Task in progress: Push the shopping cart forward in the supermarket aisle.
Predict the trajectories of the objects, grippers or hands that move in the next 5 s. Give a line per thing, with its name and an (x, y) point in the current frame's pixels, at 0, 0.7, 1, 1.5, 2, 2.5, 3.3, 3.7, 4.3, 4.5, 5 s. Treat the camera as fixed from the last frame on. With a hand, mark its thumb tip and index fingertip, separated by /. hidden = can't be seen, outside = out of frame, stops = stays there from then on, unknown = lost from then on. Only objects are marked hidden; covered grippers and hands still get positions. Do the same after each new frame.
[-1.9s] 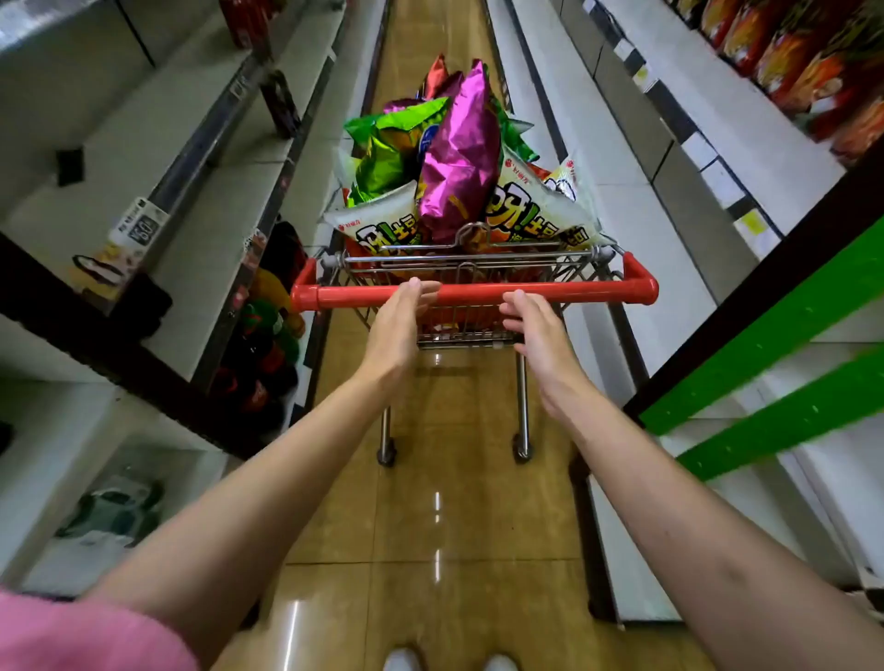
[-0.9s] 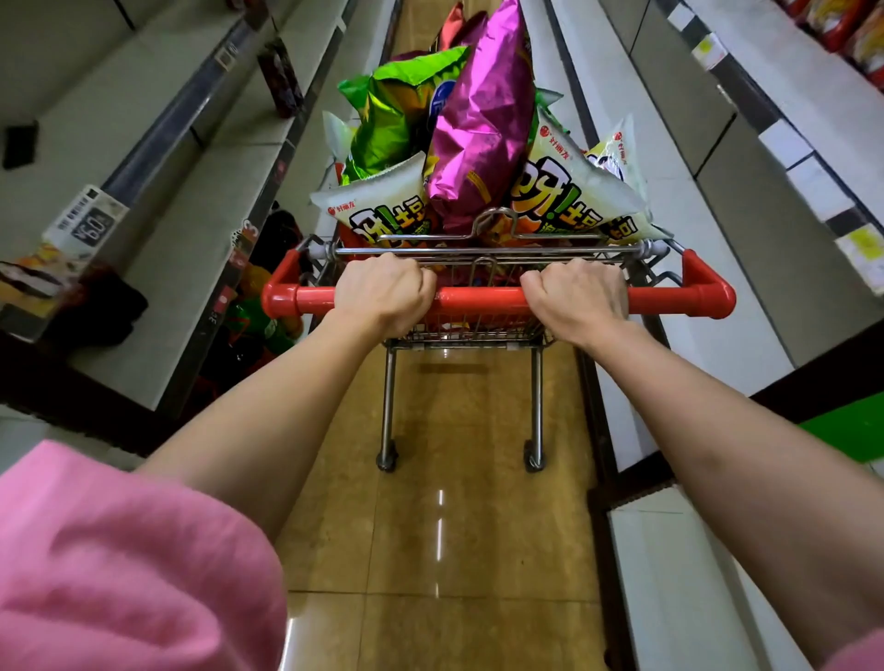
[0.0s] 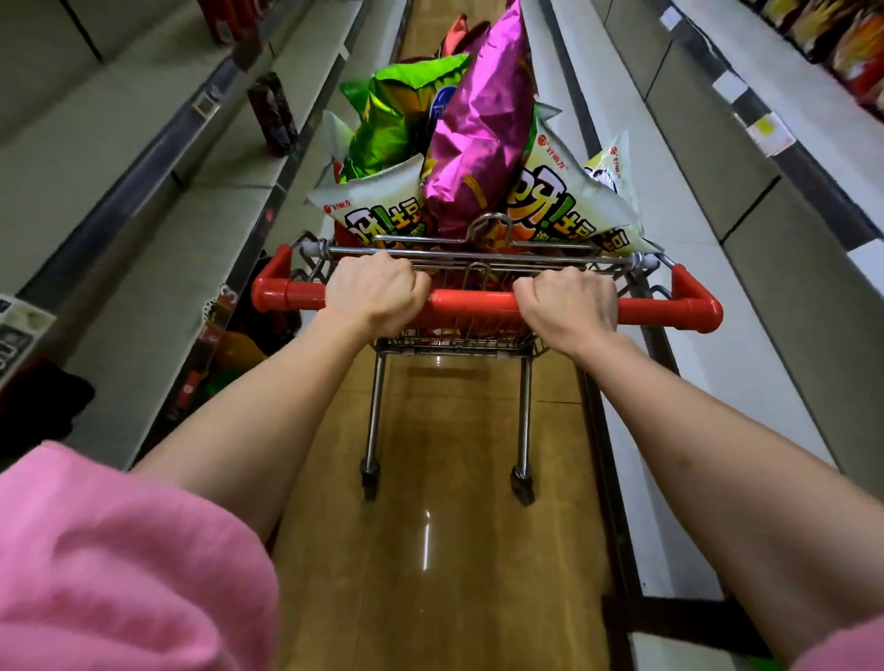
shopping cart with red handle: (470, 297) (519, 212) (556, 205) (608, 207) (622, 195) (600, 155) (592, 99) (590, 105) (597, 133) (596, 128) (584, 94)
left hand: (425, 263)/(398, 293) (486, 181)/(463, 205) (529, 174)/(507, 197) (581, 173)/(561, 200) (591, 161)/(574, 188) (578, 120)/(559, 144) (562, 71)/(552, 86) (563, 76)/(550, 93) (567, 103)/(554, 125) (567, 98)/(552, 120) (559, 66)/(545, 84)
right hand: (522, 268)/(536, 295) (564, 190)/(576, 216) (605, 181)/(615, 207) (655, 180)/(663, 206) (665, 166)/(667, 190) (642, 125)/(646, 148) (621, 75)/(622, 100) (621, 80)/(626, 105) (630, 105)/(632, 129) (629, 100)/(632, 127) (615, 68)/(620, 93)

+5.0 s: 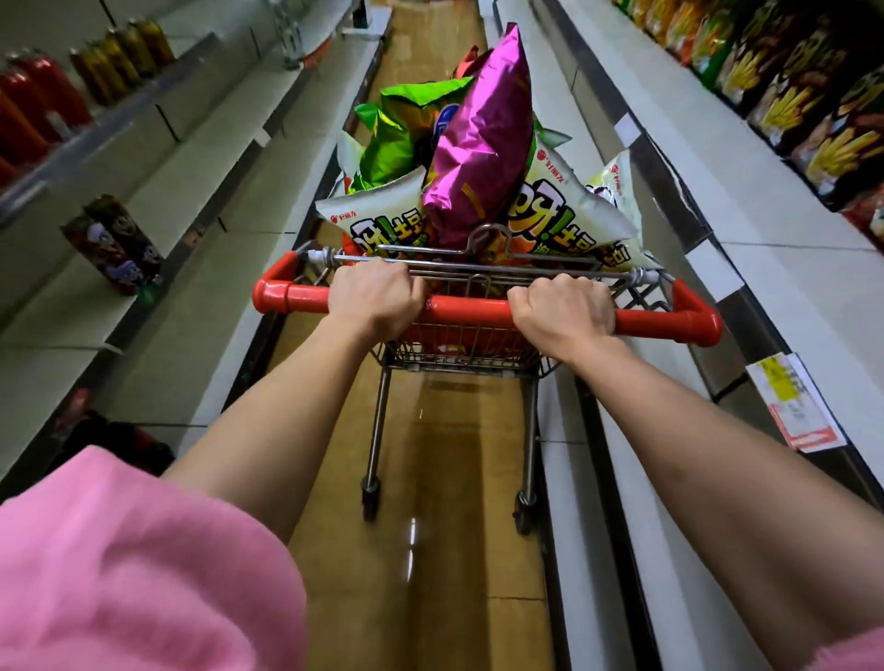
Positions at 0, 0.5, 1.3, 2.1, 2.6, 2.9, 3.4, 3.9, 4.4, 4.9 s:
shopping cart with red handle: (467, 310) (468, 291) (463, 312) (462, 341) (435, 253) (405, 206) (381, 148) (388, 104) (411, 72) (432, 47)
left hand: (422, 267)/(396, 300) (426, 243)/(402, 275) (420, 268)/(397, 299) (414, 308)/(390, 350) (392, 210)/(372, 241) (363, 162)/(346, 185) (343, 100)/(330, 122) (354, 59)/(346, 79) (385, 32)/(378, 48) (410, 12)/(402, 24)
right hand: (514, 275)/(532, 299) (513, 253)/(529, 273) (512, 274)/(527, 294) (517, 309)/(535, 324) (475, 210)/(493, 232) (436, 162)/(453, 184) (401, 103)/(417, 123) (402, 62)/(417, 80) (427, 35)/(439, 53) (447, 12)/(456, 28)

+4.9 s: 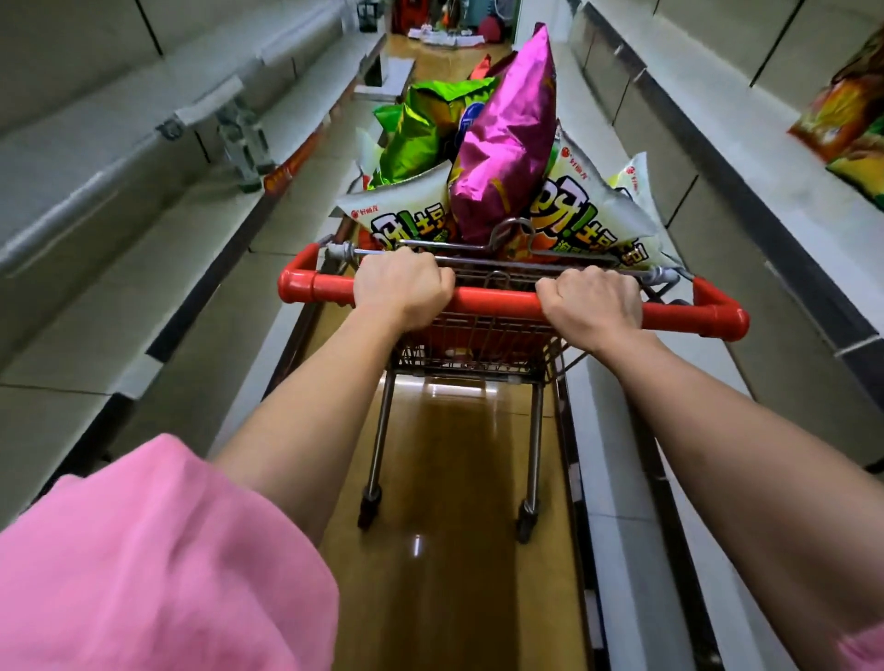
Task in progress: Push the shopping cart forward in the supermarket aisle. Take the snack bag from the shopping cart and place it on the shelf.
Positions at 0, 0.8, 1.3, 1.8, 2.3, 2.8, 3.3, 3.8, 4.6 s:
shopping cart with red handle: (492, 304) (518, 178) (530, 140) (527, 121) (527, 119) (525, 105) stops
pink chip bag: (504, 143) (504, 143) (504, 143) (504, 143) (504, 143) (504, 143) (537, 78) (558, 4) (449, 11)
green cucumber chip bag: (428, 129) (428, 129) (428, 129) (428, 129) (428, 129) (428, 129) (501, 66) (498, 48) (508, 60)
left hand: (446, 261)/(424, 286) (497, 126)/(483, 144) (513, 89)/(499, 104) (512, 72)/(500, 86) (518, 58)/(503, 70) outside outside outside outside
right hand: (544, 268)/(559, 288) (556, 132)/(567, 153) (563, 98)/(570, 117) (558, 79)/(564, 98) (550, 68)/(559, 81) outside/(565, 6) outside outside outside

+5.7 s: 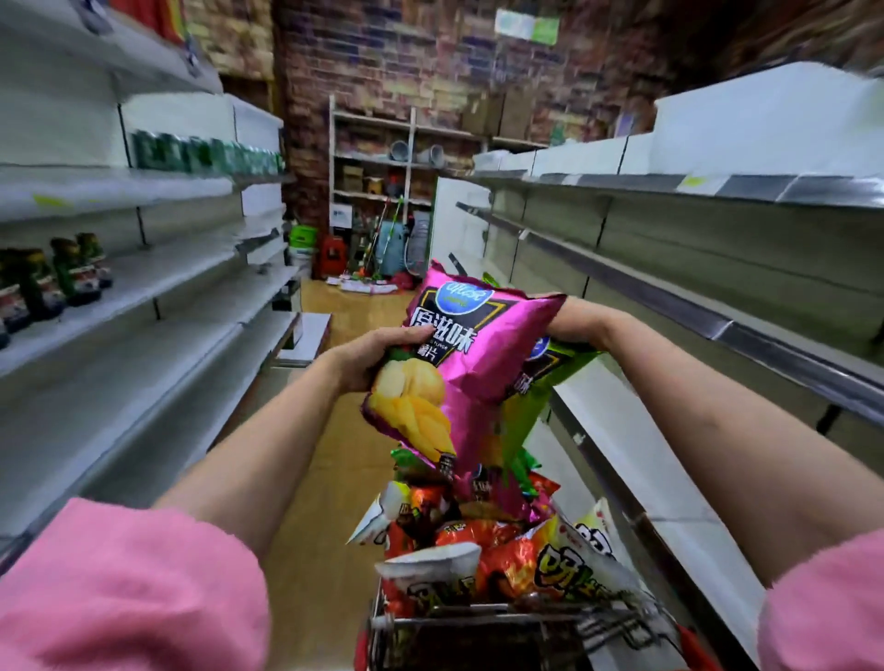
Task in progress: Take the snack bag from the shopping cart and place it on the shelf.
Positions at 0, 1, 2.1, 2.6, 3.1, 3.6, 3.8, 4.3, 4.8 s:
pink chip bag: (453, 371) (469, 305) (672, 382) (829, 561) outside hidden hidden hidden hidden
green cucumber chip bag: (539, 380) (540, 317) outside outside hidden hidden hidden hidden hidden
left hand: (445, 344)/(450, 358) (441, 271)/(461, 289) (701, 346)/(677, 353) outside/(869, 534) outside unknown
right hand: (508, 327)/(504, 329) (500, 302)/(499, 305) outside outside unknown

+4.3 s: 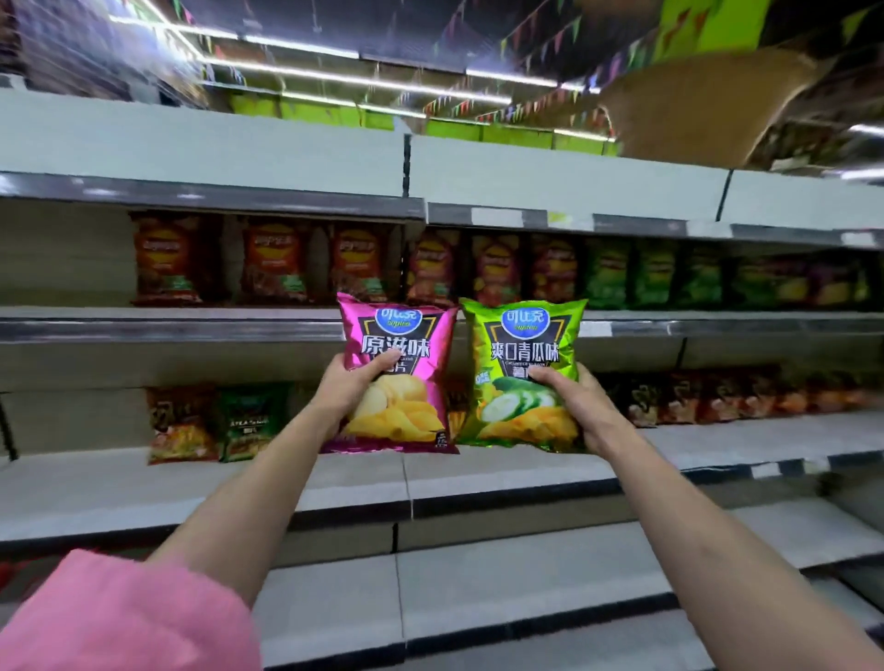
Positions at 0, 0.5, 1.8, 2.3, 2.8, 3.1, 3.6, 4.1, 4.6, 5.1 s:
pink chip bag: (394, 375) (595, 380) (833, 341) outside outside outside (842, 287) (824, 291) (839, 291) (839, 291)
green cucumber chip bag: (522, 375) (739, 384) outside outside outside outside outside outside outside outside
left hand: (397, 356)/(389, 356) (606, 360)/(595, 359) (846, 326)/(835, 326) outside outside outside (858, 272)/(823, 282) (833, 282)/(802, 290) outside outside
right hand: (520, 368)/(535, 362) (736, 377)/(732, 371) outside outside outside outside outside outside outside outside

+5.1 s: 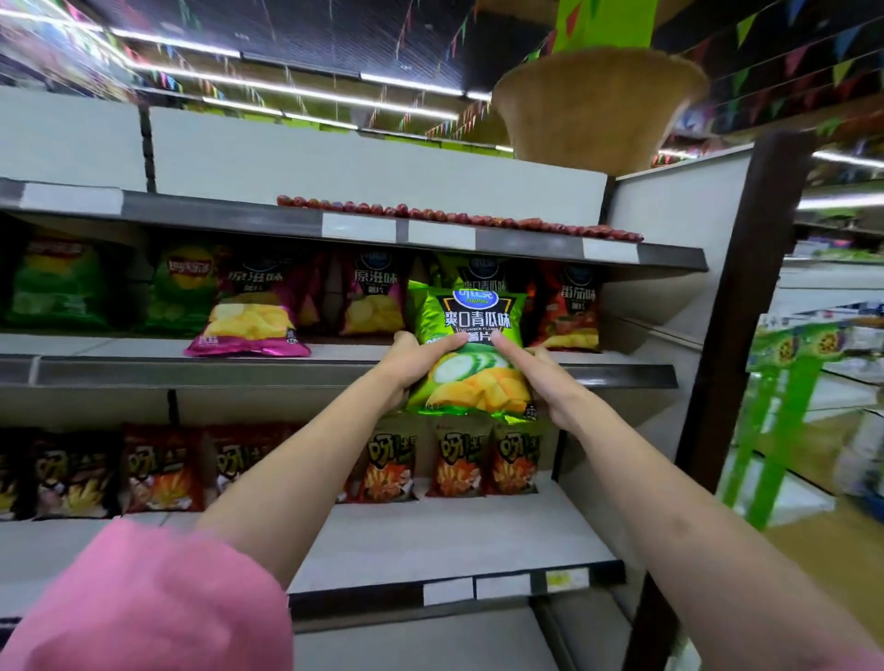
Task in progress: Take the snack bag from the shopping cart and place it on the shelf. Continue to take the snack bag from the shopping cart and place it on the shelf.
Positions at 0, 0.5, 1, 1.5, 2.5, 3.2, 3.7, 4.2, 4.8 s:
green cucumber chip bag: (472, 351) (490, 307) (489, 310) (508, 312) hidden hidden hidden hidden hidden
left hand: (468, 335)/(427, 342) (484, 306)/(454, 300) (469, 307)/(430, 298) (342, 346)/(352, 356) unknown
right hand: (490, 336)/(493, 351) (506, 306)/(522, 305) (503, 314)/(532, 300) (413, 355)/(415, 364) unknown

